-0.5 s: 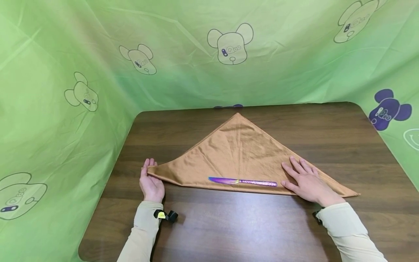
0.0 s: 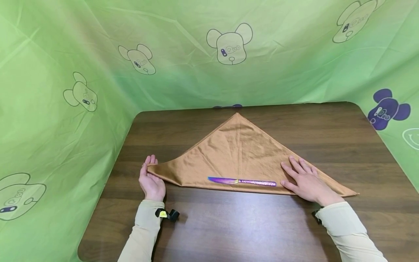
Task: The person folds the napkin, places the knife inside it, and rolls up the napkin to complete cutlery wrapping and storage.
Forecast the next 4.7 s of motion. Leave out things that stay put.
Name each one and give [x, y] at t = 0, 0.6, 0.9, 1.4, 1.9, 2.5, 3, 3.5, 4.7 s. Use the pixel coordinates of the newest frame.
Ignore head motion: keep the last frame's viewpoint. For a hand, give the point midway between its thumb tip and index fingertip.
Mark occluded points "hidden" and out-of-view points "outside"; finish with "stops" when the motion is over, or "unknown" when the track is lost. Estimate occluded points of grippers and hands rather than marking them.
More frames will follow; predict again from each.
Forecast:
copper satin napkin: [238, 157] [238, 157] [238, 158] [239, 158] [239, 158] [240, 158] [241, 159] [242, 159] [251, 159]
left hand: [149, 162] [151, 158] [151, 156] [156, 153] [166, 147] [184, 143] [201, 141] [217, 141] [255, 143]

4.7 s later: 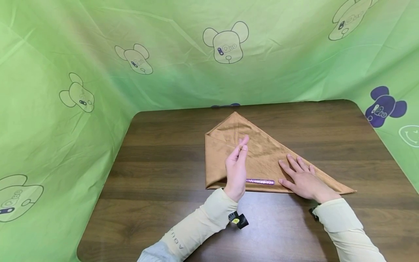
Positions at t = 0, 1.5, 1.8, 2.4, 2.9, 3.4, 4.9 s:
left hand: [252, 141] [272, 163] [274, 167] [278, 174] [281, 177] [279, 176] [273, 197]

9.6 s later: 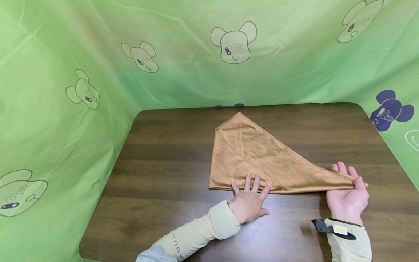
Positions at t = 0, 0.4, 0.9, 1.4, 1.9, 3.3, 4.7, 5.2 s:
copper satin napkin: [249, 159] [250, 159] [250, 159] [249, 157] [249, 157] [241, 155] [244, 150] [243, 155]
left hand: [277, 200] [277, 200] [274, 199] [260, 198] [259, 198] [257, 198] [222, 186] [219, 185]
right hand: [364, 172] [366, 166] [364, 160] [358, 153] [345, 145] [270, 140] [240, 149] [226, 158]

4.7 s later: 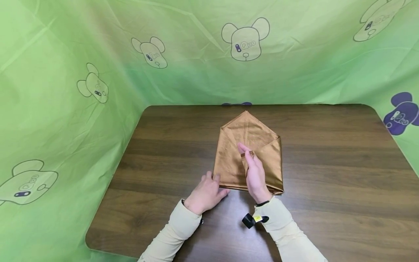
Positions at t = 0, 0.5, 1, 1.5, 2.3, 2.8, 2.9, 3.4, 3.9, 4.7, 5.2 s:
left hand: [227, 185] [225, 183] [223, 179] [221, 177] [215, 180] [214, 183] [214, 183] [222, 180] [227, 189] [220, 189] [219, 185]
right hand: [247, 148] [232, 156] [228, 160] [254, 155] [278, 177] [277, 175] [277, 174] [274, 178] [271, 186] [275, 192] [276, 192]

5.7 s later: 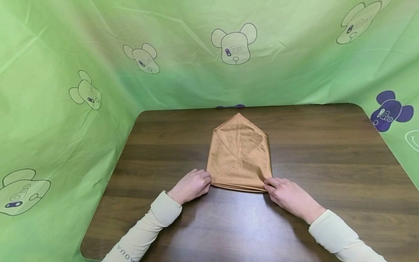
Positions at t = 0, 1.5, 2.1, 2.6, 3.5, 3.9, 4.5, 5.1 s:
left hand: [212, 185] [210, 179] [210, 179] [210, 179] [209, 178] [214, 176] [214, 185] [215, 186]
right hand: [272, 191] [276, 185] [274, 183] [273, 180] [274, 182] [272, 180] [270, 184] [270, 187]

